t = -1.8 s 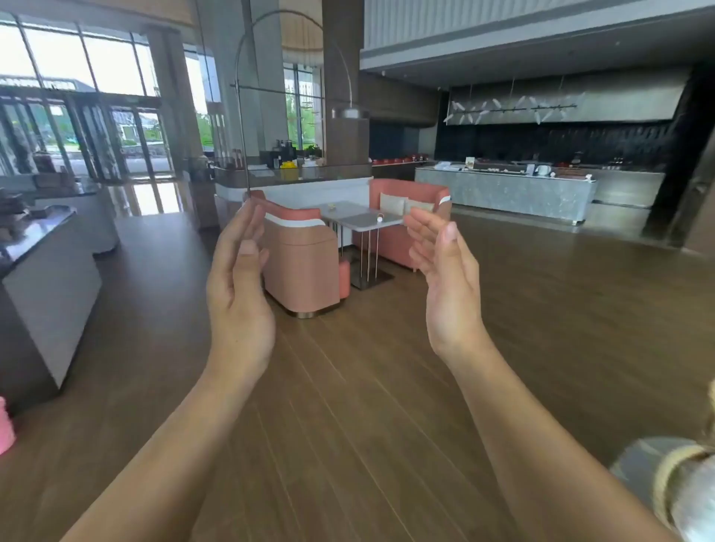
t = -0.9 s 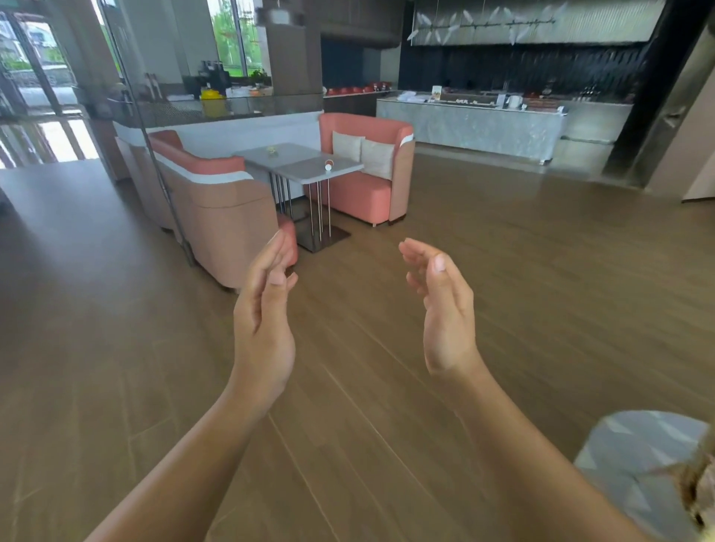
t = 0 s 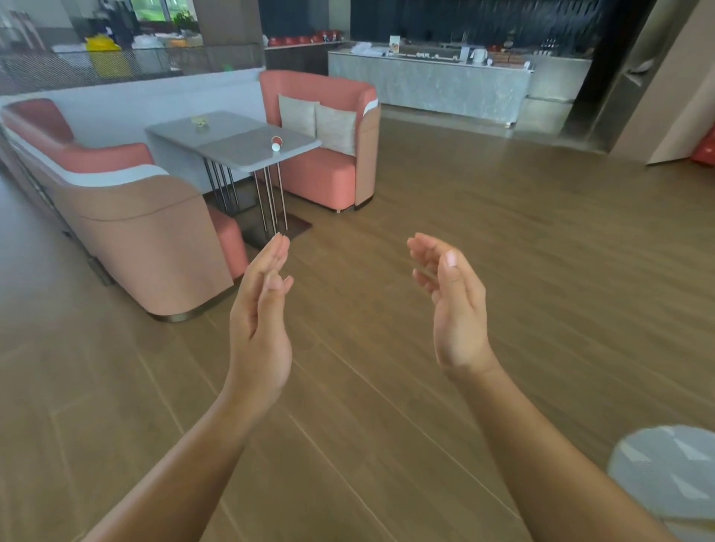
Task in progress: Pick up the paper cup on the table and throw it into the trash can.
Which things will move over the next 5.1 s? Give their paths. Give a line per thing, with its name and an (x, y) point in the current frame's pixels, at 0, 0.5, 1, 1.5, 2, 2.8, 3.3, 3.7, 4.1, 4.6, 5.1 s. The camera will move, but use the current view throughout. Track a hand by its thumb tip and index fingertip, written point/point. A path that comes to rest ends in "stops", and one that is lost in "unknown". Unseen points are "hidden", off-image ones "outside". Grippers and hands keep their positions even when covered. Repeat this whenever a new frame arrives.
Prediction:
red paper cup: (276, 143) (276, 143) (276, 143) (276, 143) (276, 143) (276, 143) (276, 143) (276, 143) (276, 143) (278, 143) (269, 122)
left hand: (270, 274)/(278, 237) (313, 178)/(316, 161) (324, 133)/(328, 118) (301, 109)/(303, 100) (289, 99)/(290, 93) (283, 91)/(281, 91) (271, 96)/(269, 98) (265, 114)/(264, 113) (268, 131)/(265, 134) (271, 140)/(273, 143) (264, 122)/(264, 125)
right hand: (448, 250)/(417, 236) (404, 162)/(389, 158) (388, 114)/(376, 115) (348, 95)/(340, 96) (324, 90)/(318, 93) (307, 85)/(302, 87) (292, 87)/(289, 92) (287, 103)/(286, 108) (283, 129)/(284, 134) (275, 142)/(279, 146) (266, 119)/(264, 122)

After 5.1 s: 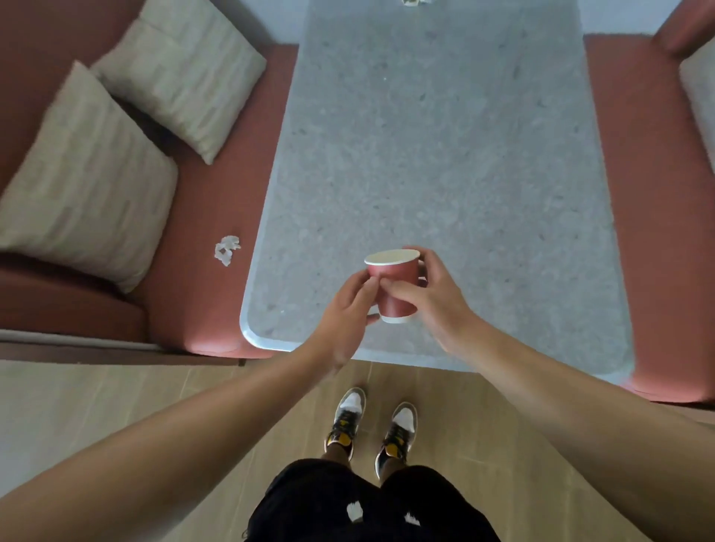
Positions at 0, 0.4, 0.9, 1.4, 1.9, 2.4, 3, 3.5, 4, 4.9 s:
red paper cup: (394, 285) (299, 299) outside outside outside outside outside outside outside outside
left hand: (371, 277)/(383, 268) (260, 320)/(283, 283) outside outside outside outside outside outside outside outside
right hand: (382, 281)/(396, 252) (286, 309)/(295, 258) outside outside outside outside outside outside outside outside

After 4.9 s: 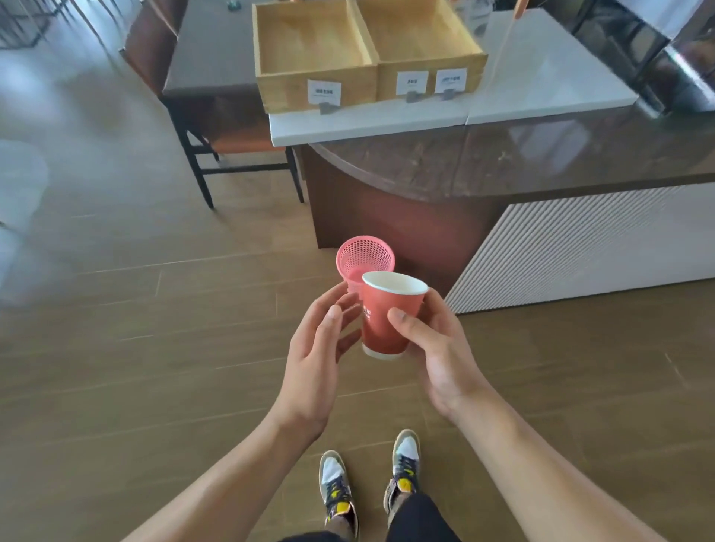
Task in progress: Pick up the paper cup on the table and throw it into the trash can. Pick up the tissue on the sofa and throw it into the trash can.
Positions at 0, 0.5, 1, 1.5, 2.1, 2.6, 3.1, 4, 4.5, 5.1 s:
red paper cup: (390, 314) (392, 280) (384, 296) (372, 256) (368, 273) (368, 273) (368, 273) (368, 273) hidden hidden
left hand: (333, 305)/(357, 280) (353, 254)/(357, 244) (355, 277)/(361, 269) (347, 267)/(349, 262) (351, 257)/(356, 250) (348, 246)/(354, 236) (333, 243)/(340, 227) outside unknown
right hand: (387, 313)/(393, 285) (386, 263)/(390, 253) (377, 283)/(381, 277) (376, 246)/(379, 247) (396, 248)/(396, 244) (404, 248)/(404, 241) (433, 248)/(432, 236) outside unknown

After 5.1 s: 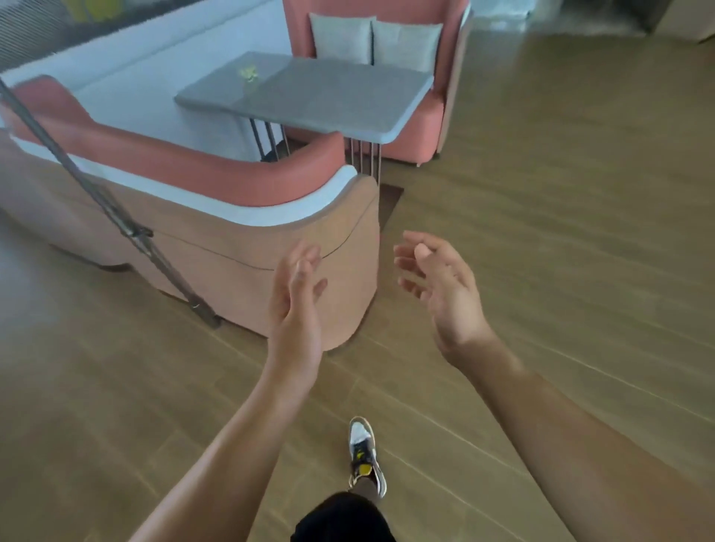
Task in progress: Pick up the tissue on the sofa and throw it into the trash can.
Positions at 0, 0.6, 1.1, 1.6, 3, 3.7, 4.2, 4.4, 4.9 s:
crumpled white tissue: hidden hidden (313, 208) (313, 208) (313, 208) (313, 208) (313, 208) (314, 211) (322, 184)
left hand: (303, 260)/(310, 237) (409, 99)/(417, 86) (442, 62)/(444, 55) (441, 34)/(441, 28) (316, 45)/(305, 50) (306, 140)/(299, 148) (311, 185)/(305, 190) (312, 182)/(307, 188) (310, 160)/(303, 167)
right hand: (417, 248)/(402, 239) (492, 103)/(481, 101) (506, 60)/(496, 60) (500, 18)/(488, 23) (329, 35)/(323, 39) (311, 155)/(304, 152) (321, 211)/(306, 211) (322, 209)/(313, 213) (315, 185)/(311, 185)

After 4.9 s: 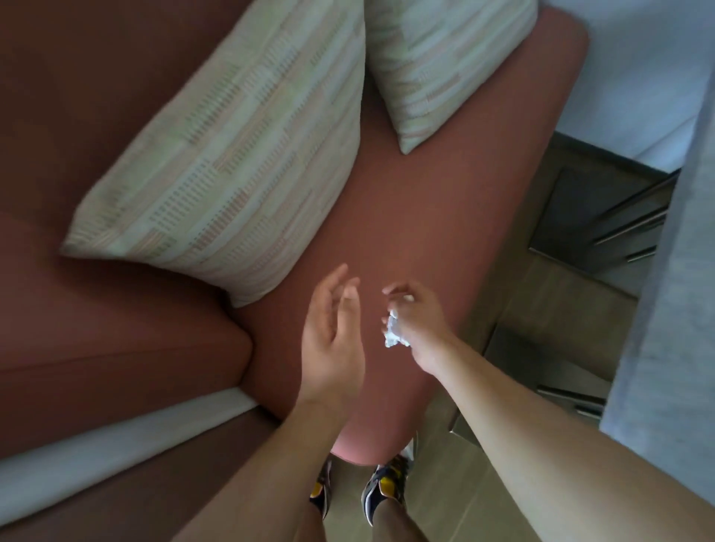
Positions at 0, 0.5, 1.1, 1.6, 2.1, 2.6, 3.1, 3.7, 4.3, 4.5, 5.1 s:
crumpled white tissue: (397, 325) (108, 279) hidden hidden hidden outside outside outside outside outside outside
right hand: (397, 307)/(384, 295) (5, 33)/outside unknown

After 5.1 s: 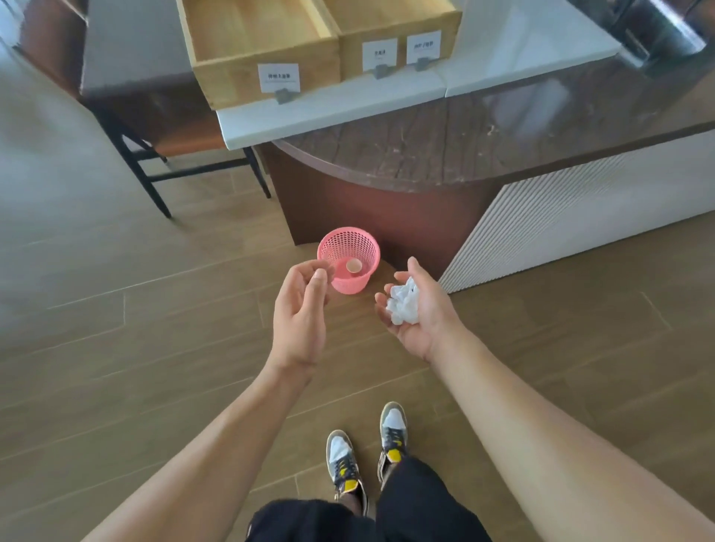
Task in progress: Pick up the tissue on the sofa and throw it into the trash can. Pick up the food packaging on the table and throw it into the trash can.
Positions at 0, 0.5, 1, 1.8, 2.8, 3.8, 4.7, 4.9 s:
crumpled white tissue: (403, 303) (388, 284) (378, 281) (341, 265) (341, 265) (341, 265) hidden hidden
left hand: (320, 273)/(332, 268) (331, 249)/(336, 246) (337, 247)/(340, 245) (327, 241)/(331, 239) (367, 263)/(377, 253) outside unknown
right hand: (404, 261)/(391, 274) (380, 266)/(376, 260) (375, 256)/(371, 261) (385, 249)/(382, 258) (438, 267)/(431, 258) outside unknown

